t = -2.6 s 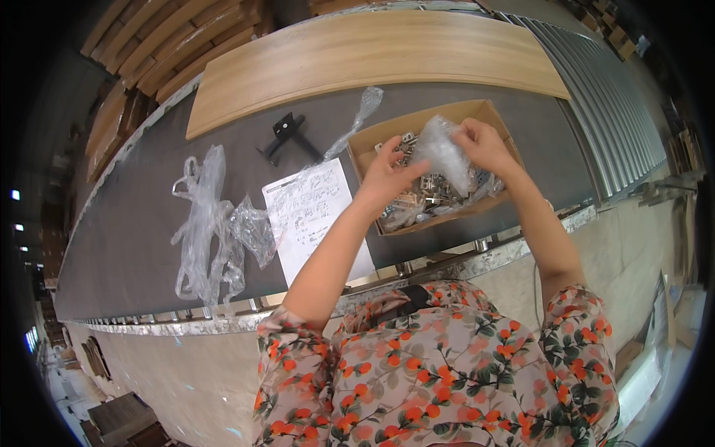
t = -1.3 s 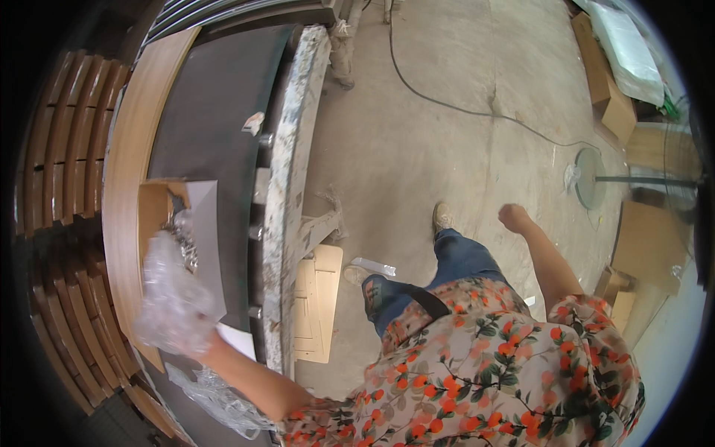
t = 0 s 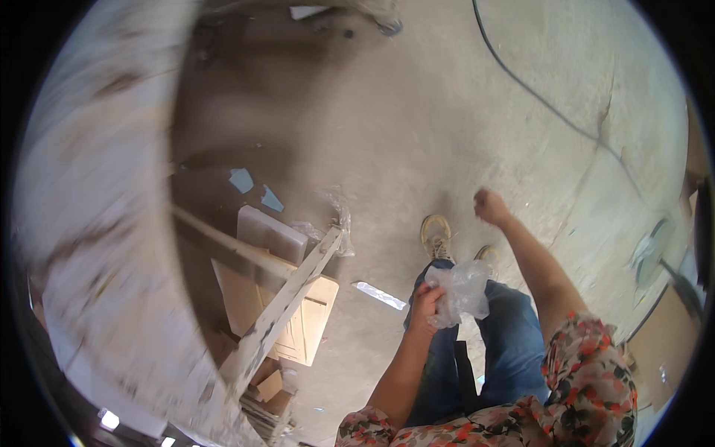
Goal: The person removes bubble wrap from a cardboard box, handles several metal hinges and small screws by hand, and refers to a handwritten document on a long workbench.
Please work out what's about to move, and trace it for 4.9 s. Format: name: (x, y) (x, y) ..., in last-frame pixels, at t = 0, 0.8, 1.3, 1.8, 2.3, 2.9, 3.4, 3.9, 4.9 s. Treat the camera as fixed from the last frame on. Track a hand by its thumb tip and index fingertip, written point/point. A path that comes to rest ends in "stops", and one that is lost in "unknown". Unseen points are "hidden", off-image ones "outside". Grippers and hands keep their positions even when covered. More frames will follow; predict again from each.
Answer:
clear plastic wrap: (460, 291) (136, 427) (90, 362) (114, 375) (140, 389) (154, 382) stops
metal cabinet hinge: hidden hidden hidden hidden hidden hidden hidden (119, 350) (96, 403)
metal cabinet hinge: hidden hidden hidden hidden hidden hidden (117, 331) (78, 334) (76, 385)
left hand: (441, 290)/(443, 278) outside/(131, 434) (106, 394)/(112, 395) (133, 415)/(129, 411) (158, 410)/(157, 409) (163, 418)/(155, 417) (155, 423)/(148, 420) (142, 347)/(130, 338) (109, 396)/(109, 387)
right hand: (479, 204)/(478, 202) (104, 443)/(116, 441) (66, 364)/(65, 354) (61, 370)/(60, 365) (106, 403)/(107, 396) (106, 398)/(111, 395) (128, 340)/(115, 328) (79, 341)/(78, 321) (72, 385)/(75, 378)

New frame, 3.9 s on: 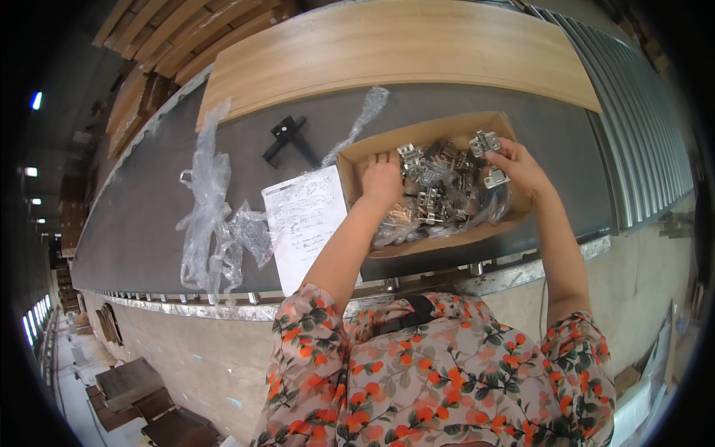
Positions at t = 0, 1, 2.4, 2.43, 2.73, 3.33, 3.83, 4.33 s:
metal cabinet hinge: (407, 156) (423, 155) (257, 177) stops
metal cabinet hinge: (488, 156) (479, 154) (460, 144) (461, 146) (466, 151) (442, 157) (439, 160) (433, 173)
left hand: (396, 174)/(392, 156) (411, 168)/(413, 164) (266, 180)/(260, 179) (266, 179)/(260, 179) (292, 185)/(281, 177) (439, 164)/(434, 147) (428, 166)/(431, 155) (432, 194)/(422, 159)
right hand: (486, 157)/(479, 144) (483, 150)/(470, 145) (470, 155)/(469, 140) (468, 153)/(466, 137) (473, 156)/(478, 148) (455, 141)/(446, 168) (445, 156)/(441, 160) (448, 193)/(442, 171)

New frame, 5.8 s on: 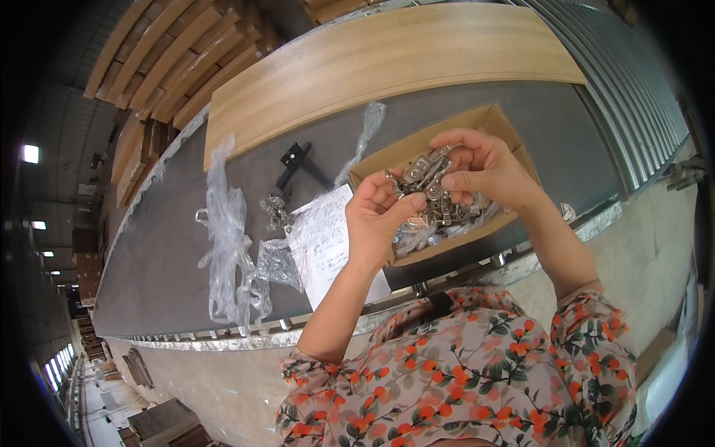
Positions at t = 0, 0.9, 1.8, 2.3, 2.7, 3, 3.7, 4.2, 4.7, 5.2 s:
metal cabinet hinge: (422, 175) (441, 215) (442, 247) (423, 247) (426, 244) (407, 233) (414, 231) (413, 235) (408, 227) (409, 230)
left hand: (417, 198)/(405, 175) (431, 239)/(417, 190) (440, 272)/(430, 244) (426, 278)/(414, 249) (424, 277)/(413, 245) (410, 260)/(398, 233) (398, 235)/(413, 224) (400, 238)/(413, 229) (417, 247)/(416, 226) (412, 260)/(408, 222)
right hand: (447, 185)/(432, 147) (468, 200)/(460, 196) (449, 258)/(445, 224) (434, 270)/(416, 235) (436, 267)/(418, 231) (431, 249)/(425, 237) (419, 204)/(429, 212) (417, 204)/(425, 223) (419, 201)/(424, 216) (432, 183)/(429, 210)

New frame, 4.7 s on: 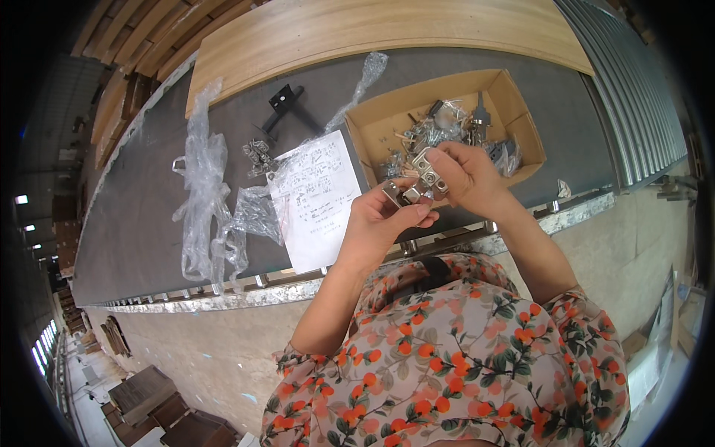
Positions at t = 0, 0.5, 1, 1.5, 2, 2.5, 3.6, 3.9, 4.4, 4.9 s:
metal cabinet hinge: (418, 181) (423, 183) (274, 152) (280, 141) stops
metal cabinet hinge: hidden hidden hidden (494, 132) (490, 123) (448, 121) (452, 190) (437, 194) (434, 213) (441, 221)
left hand: (421, 206)/(420, 183) (417, 220)/(414, 176) (260, 166)/(267, 164) (260, 165)/(248, 165) (364, 172)/(365, 162) (448, 147)/(443, 131) (439, 194)/(444, 190) (430, 205)/(430, 199) (427, 213)/(433, 205) (405, 208)/(429, 218)
right hand: (429, 154)/(430, 173) (447, 137)/(439, 166) (470, 132)/(461, 138) (513, 118)/(516, 113) (491, 134)/(486, 116) (470, 149)/(462, 109) (466, 219)/(458, 191) (455, 222)/(445, 192) (460, 211)/(443, 198) (472, 201)/(454, 210)

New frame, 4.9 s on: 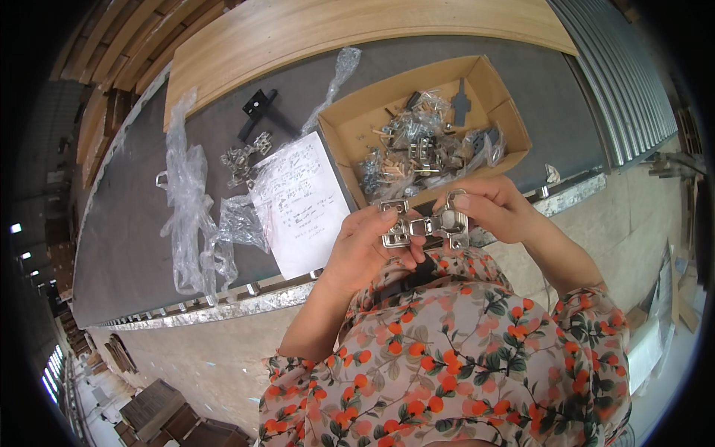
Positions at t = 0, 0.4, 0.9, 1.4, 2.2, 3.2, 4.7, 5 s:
metal cabinet hinge: (425, 225) (360, 191) (228, 174) (212, 154) stops
metal cabinet hinge: (423, 153) hidden hidden hidden (425, 162) (400, 158) (212, 186) (215, 175)
left hand: (388, 211)/(414, 219) (345, 200)/(355, 181) (207, 172)/(221, 179) (208, 179)/(219, 180) (415, 173)/(412, 165) (421, 169)/(420, 151) (213, 185)/(218, 185) (208, 185)/(220, 182)
right hand: (457, 199)/(439, 208) (429, 157)/(413, 157) (494, 144)/(485, 144) (505, 113)/(500, 115) (447, 172)/(433, 151) (410, 146)/(415, 138) (449, 120)/(451, 131) (454, 124)/(456, 124)

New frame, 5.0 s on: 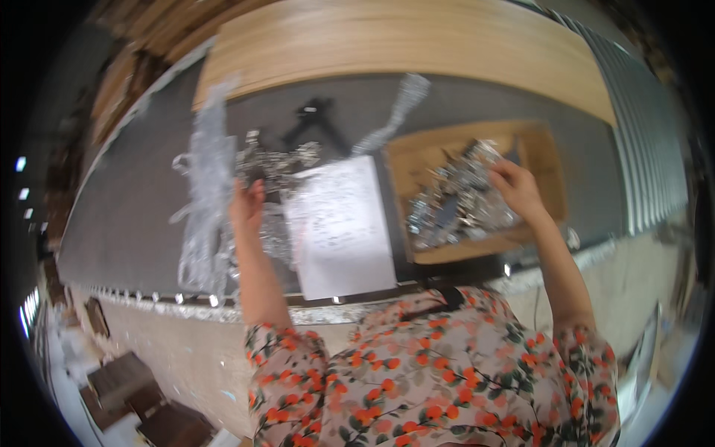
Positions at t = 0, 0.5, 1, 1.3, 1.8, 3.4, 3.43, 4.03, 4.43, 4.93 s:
metal cabinet hinge: (475, 210) (475, 210) (457, 185) (454, 189) (461, 198) (255, 168) (261, 159) stops
flat dark gray plastic piece: (447, 212) (447, 212) (447, 212) (447, 212) (447, 212) (447, 212) (447, 212) (491, 183) hidden hidden
left hand: (236, 180)/(249, 180) (413, 209)/(409, 197) (461, 194)/(454, 184) (473, 207)/(470, 185) (475, 224)/(475, 199) (236, 174)/(248, 177) (239, 177)/(251, 179) (375, 217)/(377, 210) (424, 221)/(437, 198) (406, 202)/(413, 198)
right hand: (492, 175)/(493, 174) (499, 211)/(491, 195) (478, 198)/(477, 182) (475, 185)/(475, 186) (485, 181)/(481, 186) (488, 191)/(487, 180) (482, 195)/(481, 182) (481, 175)/(481, 177) (491, 199)/(491, 190) (489, 176)/(491, 159)

